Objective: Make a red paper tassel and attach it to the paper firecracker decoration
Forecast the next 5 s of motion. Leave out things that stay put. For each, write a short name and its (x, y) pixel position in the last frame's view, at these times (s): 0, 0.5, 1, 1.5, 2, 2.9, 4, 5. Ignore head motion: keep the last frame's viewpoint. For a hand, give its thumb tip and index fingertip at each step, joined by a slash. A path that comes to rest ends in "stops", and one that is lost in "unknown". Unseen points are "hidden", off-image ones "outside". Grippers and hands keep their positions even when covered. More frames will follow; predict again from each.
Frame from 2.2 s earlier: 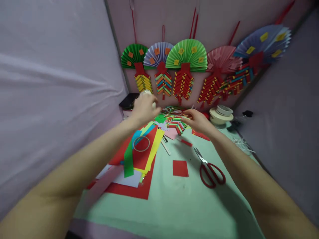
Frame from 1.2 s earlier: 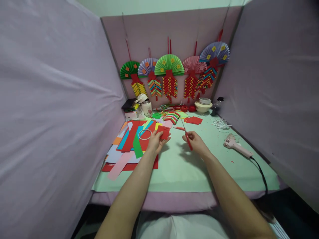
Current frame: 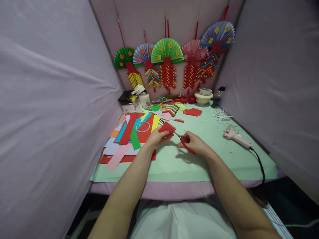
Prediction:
red paper square: (167, 129) (168, 130) (169, 130) (169, 130) (171, 130) (174, 132) (173, 131) (171, 129)

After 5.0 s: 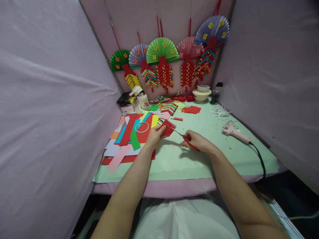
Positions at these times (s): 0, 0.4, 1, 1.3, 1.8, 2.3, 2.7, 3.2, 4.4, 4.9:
red paper square: (168, 127) (168, 128) (169, 128) (169, 128) (172, 130) (172, 131) (174, 133) (174, 133) (168, 128) (169, 129)
left hand: (167, 126)/(168, 126) (167, 126)/(168, 127) (167, 126)/(167, 128) (167, 126)/(168, 128) (170, 129)/(171, 130) (170, 130)/(171, 131) (173, 132)/(174, 133) (173, 132)/(174, 133) (168, 127)/(168, 127) (169, 128)/(170, 128)

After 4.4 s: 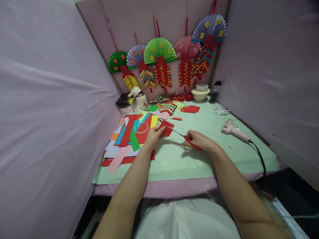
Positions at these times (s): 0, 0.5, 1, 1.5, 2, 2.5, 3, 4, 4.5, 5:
red paper square: (167, 128) (168, 129) (168, 129) (168, 129) (167, 128) (171, 131) (172, 131) (174, 133) (164, 126) (168, 129)
left hand: (167, 127)/(167, 127) (168, 128)/(169, 128) (168, 128)/(169, 129) (168, 128)/(168, 129) (169, 129)/(168, 128) (172, 132)/(172, 132) (171, 131)/(172, 131) (172, 132)/(174, 133) (163, 125)/(164, 127) (167, 128)/(168, 129)

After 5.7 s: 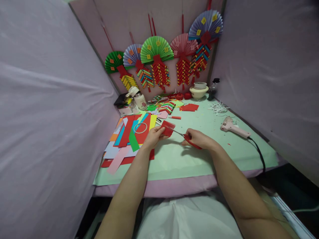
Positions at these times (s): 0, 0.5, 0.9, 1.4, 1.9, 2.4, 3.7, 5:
left hand: (166, 128)/(168, 128) (167, 128)/(168, 129) (168, 128)/(169, 129) (170, 130)/(171, 130) (171, 131)/(172, 131) (171, 132)/(174, 132) (163, 126)/(163, 127) (168, 129)/(169, 130)

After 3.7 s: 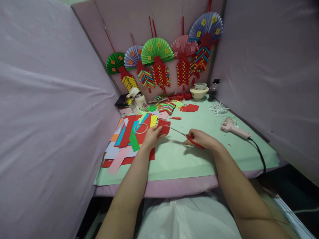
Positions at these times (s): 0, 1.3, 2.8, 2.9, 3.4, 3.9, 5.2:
red paper square: (163, 127) (169, 129) (171, 131) (171, 131) (173, 133) (173, 133) (169, 130)
left hand: (164, 126)/(164, 128) (168, 129)/(169, 130) (172, 132)/(172, 131) (171, 132)/(172, 132) (174, 134)/(175, 133) (174, 134)/(174, 133) (170, 130)/(170, 130)

